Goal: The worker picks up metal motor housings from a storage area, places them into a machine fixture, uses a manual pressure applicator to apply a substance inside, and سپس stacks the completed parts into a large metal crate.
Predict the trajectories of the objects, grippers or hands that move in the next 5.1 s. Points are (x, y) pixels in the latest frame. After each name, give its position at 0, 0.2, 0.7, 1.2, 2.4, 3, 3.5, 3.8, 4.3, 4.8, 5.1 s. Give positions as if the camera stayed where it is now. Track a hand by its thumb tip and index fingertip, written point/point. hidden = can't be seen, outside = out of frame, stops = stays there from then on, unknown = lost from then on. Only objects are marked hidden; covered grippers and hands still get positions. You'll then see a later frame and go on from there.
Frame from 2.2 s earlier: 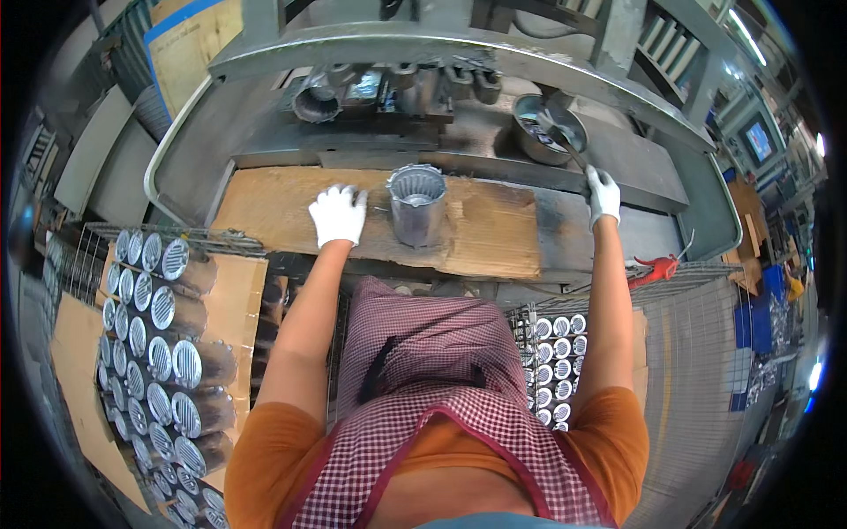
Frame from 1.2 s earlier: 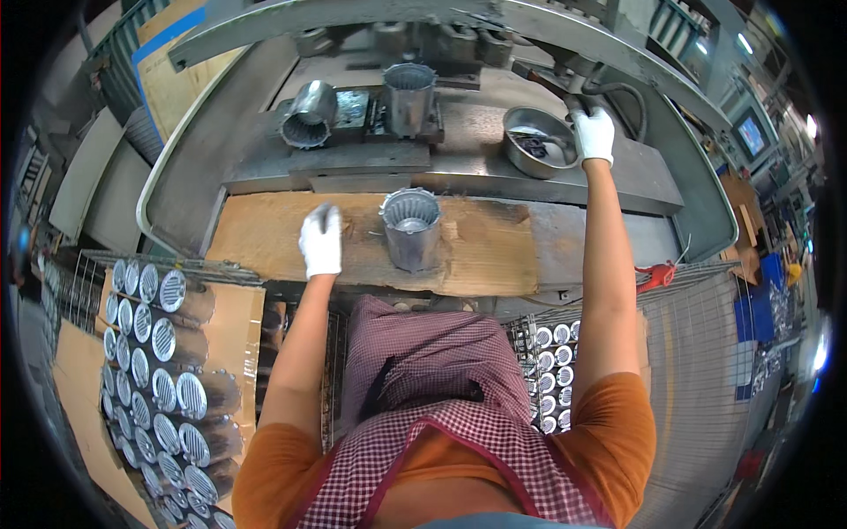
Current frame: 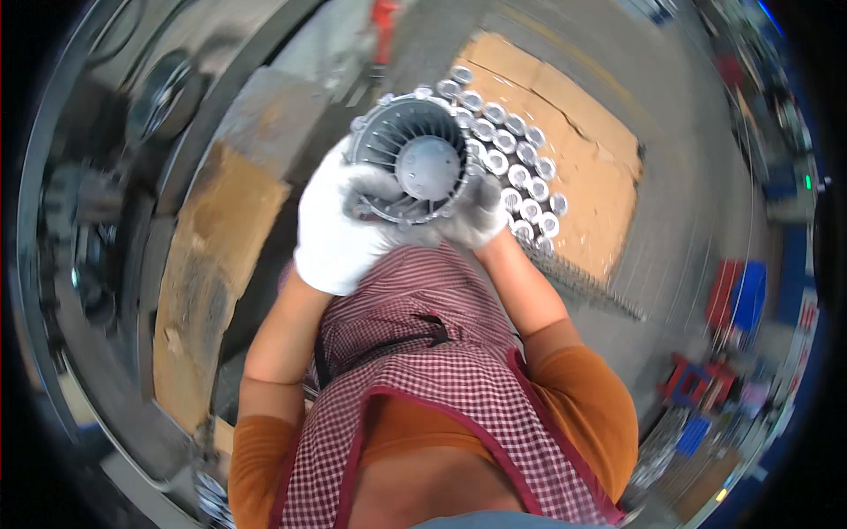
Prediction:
ribbed metal motor housing: (410, 159) (467, 165) (555, 236) (548, 268) hidden hidden hidden hidden hidden hidden hidden
ribbed metal motor housing: (288, 508) (288, 508) (288, 508) (288, 508) (288, 508) (288, 508) (289, 502) (223, 511) (156, 435) (180, 465) (180, 465)
left hand: (428, 257)/(397, 187) (408, 143)/(351, 63) (294, 46)/(273, 64) (270, 42)/(250, 61) (379, 67)/(368, 72) (221, 349)/(215, 347) (297, 476)/(284, 472) (220, 463)/(190, 485) (146, 397)/(147, 418) (183, 432)/(191, 439) (186, 450)/(197, 458)
right hand: (500, 182)/(417, 151) (526, 187)/(493, 162) (559, 236)/(585, 240) (553, 260)/(569, 256) (332, 58)/(317, 37) (363, 33)/(373, 27) (347, 28)/(366, 24) (345, 36)/(371, 30) (361, 30)/(384, 36) (362, 23)/(368, 12) (337, 28)/(358, 22)

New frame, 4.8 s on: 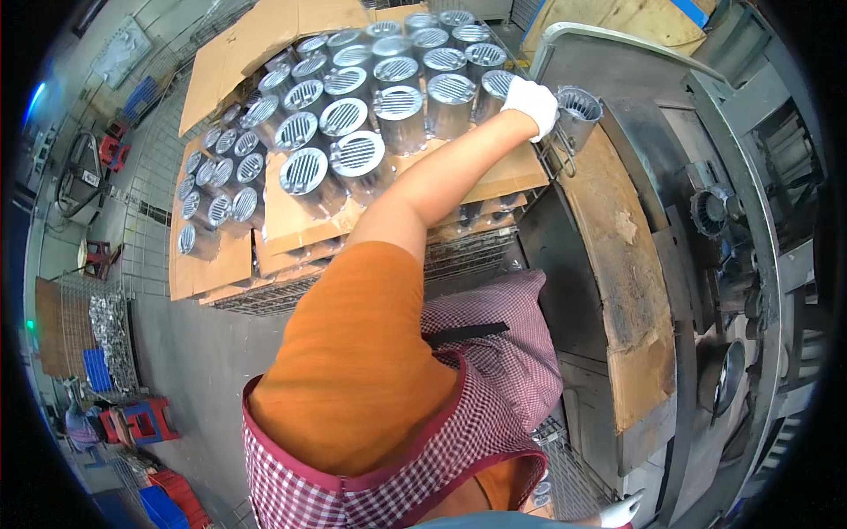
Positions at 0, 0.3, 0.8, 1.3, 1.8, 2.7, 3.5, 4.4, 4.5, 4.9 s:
ribbed metal motor housing: (363, 165) (363, 165) (363, 152) (607, 187) (605, 158) (600, 132) stops
ribbed metal motor housing: (312, 183) (312, 183) (312, 183) (312, 183) (312, 183) (312, 183) (569, 185) (625, 184) stops
left hand: (559, 118)/(542, 109) (555, 112)/(531, 100) (373, 167)/(388, 152) (602, 206)/(610, 143) (610, 185)/(573, 132) (505, 234)/(512, 224) (566, 206)/(580, 156) (626, 209)/(605, 164) (635, 238)/(639, 205) (631, 276)/(648, 253)
right hand: (637, 490)/(638, 494) (648, 482)/(639, 488) (645, 484)/(637, 491) (644, 484)/(633, 489) (637, 491)/(626, 497) (645, 485)/(640, 491) (642, 486)/(629, 491) (634, 489)/(616, 497) stops

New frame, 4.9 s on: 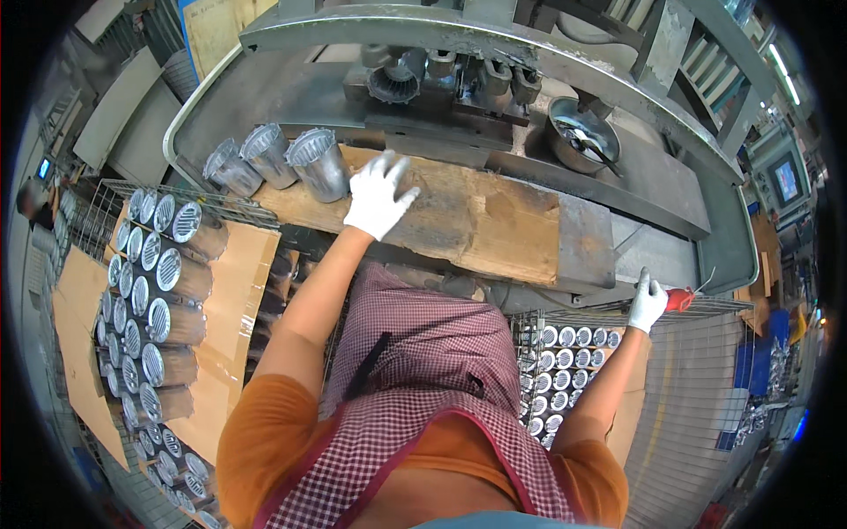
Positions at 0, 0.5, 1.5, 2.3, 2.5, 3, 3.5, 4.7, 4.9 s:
ribbed metal motor housing: hidden (485, 81) (485, 81) (462, 185) (459, 193) (461, 201) stops
ribbed metal motor housing: (396, 78) (396, 78) (396, 78) (383, 65) (348, 69) (459, 68) (459, 62) (457, 82) (457, 82)
ribbed metal motor housing: (319, 164) (319, 164) (319, 164) (319, 164) (319, 164) (319, 164) (324, 165) (348, 75) (353, 75)
left hand: (415, 194)/(405, 163) (410, 187)/(400, 168) (414, 196)/(404, 181) (416, 84)/(389, 86) (378, 69)/(361, 79) (474, 93)/(464, 79) (352, 138)/(320, 148) (385, 90)/(358, 83) (396, 120)/(362, 103)
right hand: (645, 269)/(641, 290) (644, 270)/(640, 289) (591, 202)/(595, 193) (453, 191)/(465, 186) (446, 217)/(466, 186) (450, 114)/(469, 121) (451, 100)/(466, 106) (642, 255)/(646, 257) (667, 274)/(687, 280)

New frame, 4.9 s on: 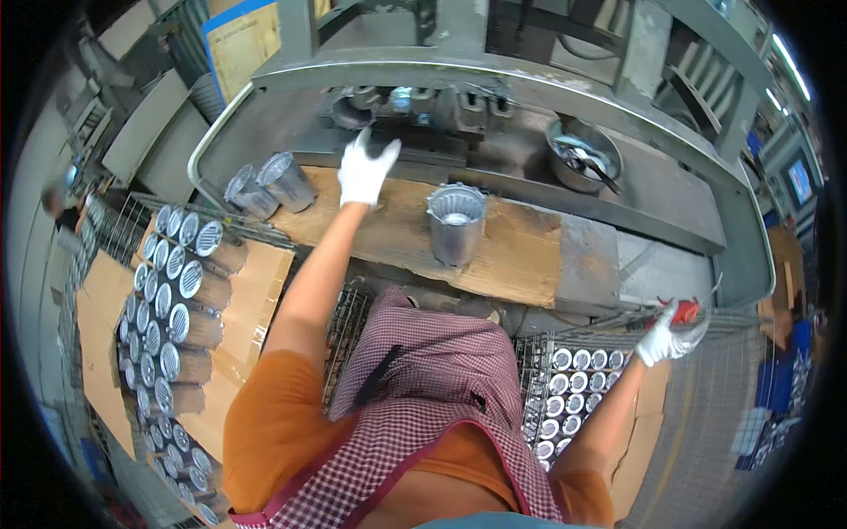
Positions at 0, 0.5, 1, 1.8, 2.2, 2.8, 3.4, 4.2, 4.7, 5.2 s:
ribbed metal motor housing: (455, 225) (523, 239) (503, 239) (492, 233) (450, 222) stops
dark-handled brush: (597, 171) (597, 171) (597, 171) (597, 171) (597, 171) (597, 171) (597, 171) (598, 164) (512, 84) (616, 128)
red air blow gun: (683, 312) (564, 308) (537, 301) (532, 289) (706, 298) (680, 316) stops
left hand: (400, 148)/(370, 133) (527, 264)/(538, 232) (511, 263)/(515, 232) (500, 257)/(489, 220) (395, 204)/(380, 180) (381, 197)/(369, 179) (389, 204)/(379, 192) (390, 206)/(383, 200) (387, 206)/(382, 203) (369, 202)/(360, 189)
right hand: (674, 293)/(696, 299) (550, 312)/(562, 304) (520, 310)/(527, 306) (516, 297)/(529, 288) (690, 286)/(705, 292) (643, 271)/(646, 281) (649, 272)/(648, 287) (601, 176)/(613, 172) (505, 91)/(516, 87) (615, 136)/(623, 138)

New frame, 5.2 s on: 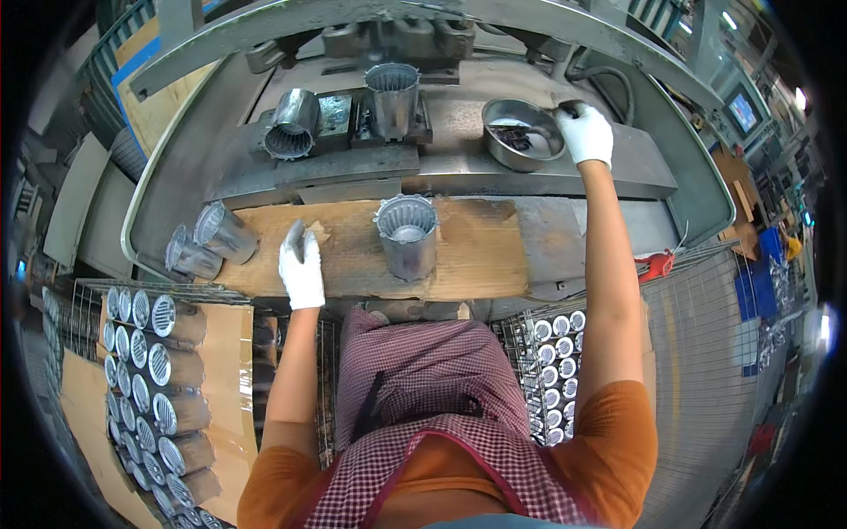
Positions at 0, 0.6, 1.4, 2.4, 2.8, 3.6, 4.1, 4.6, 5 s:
ribbed metal motor housing: (406, 237) (426, 249) (591, 360) (570, 474) (563, 472) stops
ribbed metal motor housing: (225, 233) (225, 233) (225, 233) (225, 233) (225, 233) (225, 233) (225, 233) (222, 236) (265, 220)
dark-handled brush: (556, 102) (546, 152) hidden hidden hidden hidden hidden hidden hidden
left hand: (314, 234)/(301, 222) (431, 295)/(407, 269) (556, 390)/(576, 331) (588, 223)/(568, 222) (579, 209)/(565, 217) (599, 250)/(577, 238) (600, 284)/(592, 269) (276, 204)/(264, 202) (290, 206)/(279, 207)
right hand: (556, 110)/(563, 109) (560, 176)/(585, 161) (611, 396)/(588, 353) (565, 470)/(574, 483) (553, 470)/(567, 475) (571, 395)/(579, 391) (604, 253)/(603, 247) (616, 242)/(617, 239) (623, 237)/(625, 235)

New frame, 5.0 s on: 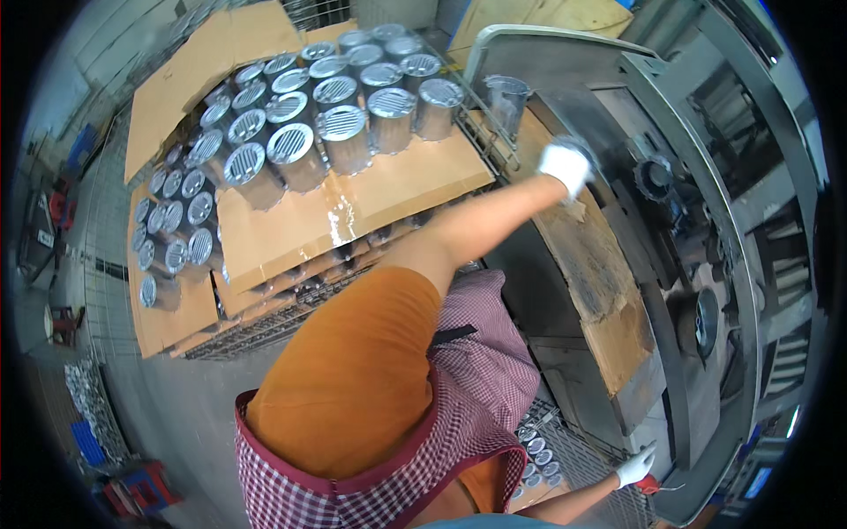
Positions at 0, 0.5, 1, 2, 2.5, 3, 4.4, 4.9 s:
ribbed metal motor housing: (569, 161) (598, 215) stops
left hand: (588, 178)/(580, 168) (612, 185)/(603, 170) (551, 136)/(537, 123) (524, 96)/(498, 92) (523, 96)/(496, 93) (524, 97)/(500, 98) (536, 118)/(514, 113) (536, 120)/(515, 117)
right hand: (653, 444)/(650, 447) (655, 442)/(649, 447) (641, 441)/(637, 446) (659, 425)/(642, 430) (659, 423)/(643, 428) (653, 426)/(640, 433) (650, 439)/(635, 452) (651, 439)/(634, 451)

